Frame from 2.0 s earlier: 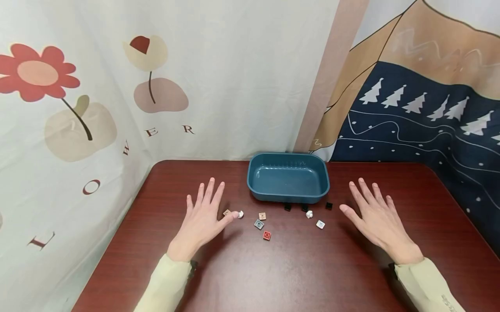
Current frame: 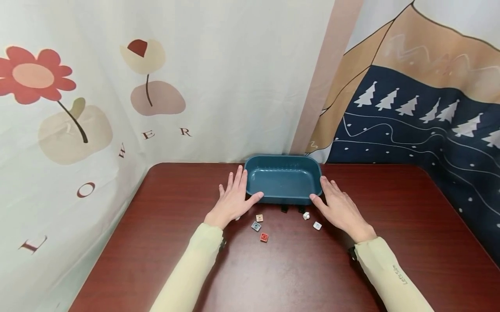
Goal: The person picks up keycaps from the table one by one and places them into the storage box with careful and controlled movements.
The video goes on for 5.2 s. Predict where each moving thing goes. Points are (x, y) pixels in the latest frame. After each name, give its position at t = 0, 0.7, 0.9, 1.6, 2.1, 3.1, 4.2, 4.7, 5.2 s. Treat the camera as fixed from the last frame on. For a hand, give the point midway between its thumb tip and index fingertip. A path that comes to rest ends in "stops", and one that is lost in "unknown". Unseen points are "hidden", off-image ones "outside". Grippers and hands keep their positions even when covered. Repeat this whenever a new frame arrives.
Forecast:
black keycap: (325, 207) (325, 207) (325, 207) (326, 209) (326, 210) (327, 196) (301, 179) (295, 180) (291, 184)

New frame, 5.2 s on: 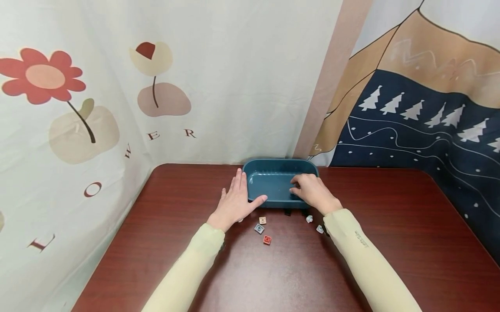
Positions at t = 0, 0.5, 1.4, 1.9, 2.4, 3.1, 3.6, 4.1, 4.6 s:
right hand: (284, 187) (285, 183) (296, 200) (302, 218) (309, 228) (309, 233) (310, 234) (313, 237) (313, 233)

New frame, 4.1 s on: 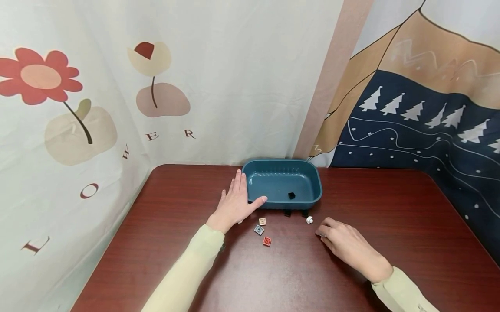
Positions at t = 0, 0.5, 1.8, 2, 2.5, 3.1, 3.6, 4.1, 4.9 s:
white keycap: (321, 235) (323, 233) (316, 203) (314, 198) (308, 191) (296, 187) (288, 187) stops
right hand: (313, 238) (314, 234) (305, 205) (302, 201) (296, 192) (285, 188) (277, 189) (276, 188) (281, 187)

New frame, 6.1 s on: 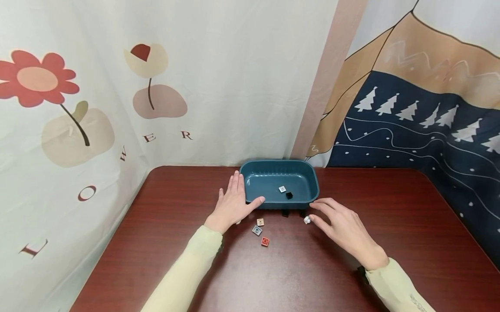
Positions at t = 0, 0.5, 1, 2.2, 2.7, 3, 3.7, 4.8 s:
white keycap: (307, 220) (307, 220) (307, 220) (309, 224) (311, 227) (313, 225) (315, 216) (307, 192)
right hand: (304, 213) (304, 221) (299, 223) (299, 228) (302, 230) (303, 229) (305, 219) (298, 193)

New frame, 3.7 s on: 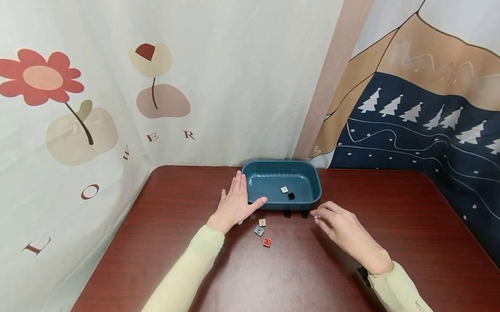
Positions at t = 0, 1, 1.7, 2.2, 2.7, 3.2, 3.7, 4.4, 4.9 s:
white keycap: (317, 217) (310, 193) (300, 185) (298, 186) (299, 187) (299, 194) stops
right hand: (307, 220) (301, 194) (290, 185) (289, 186) (289, 187) (288, 185) (294, 190) (302, 206) (297, 221)

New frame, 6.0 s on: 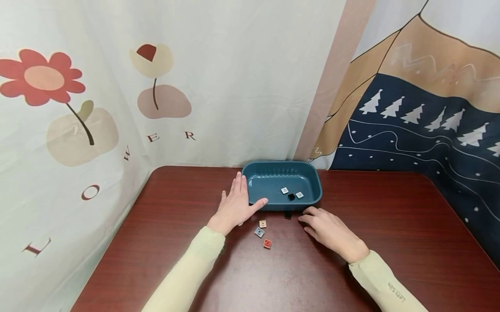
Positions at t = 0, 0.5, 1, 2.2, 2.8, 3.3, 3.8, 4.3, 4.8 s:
black keycap: (305, 222) (308, 225) (311, 225) (312, 208) (309, 196) (305, 188) (294, 185) (287, 188) (287, 190)
right hand: (296, 225) (302, 228) (304, 229) (303, 211) (300, 198) (295, 189) (283, 187) (276, 192) (274, 193)

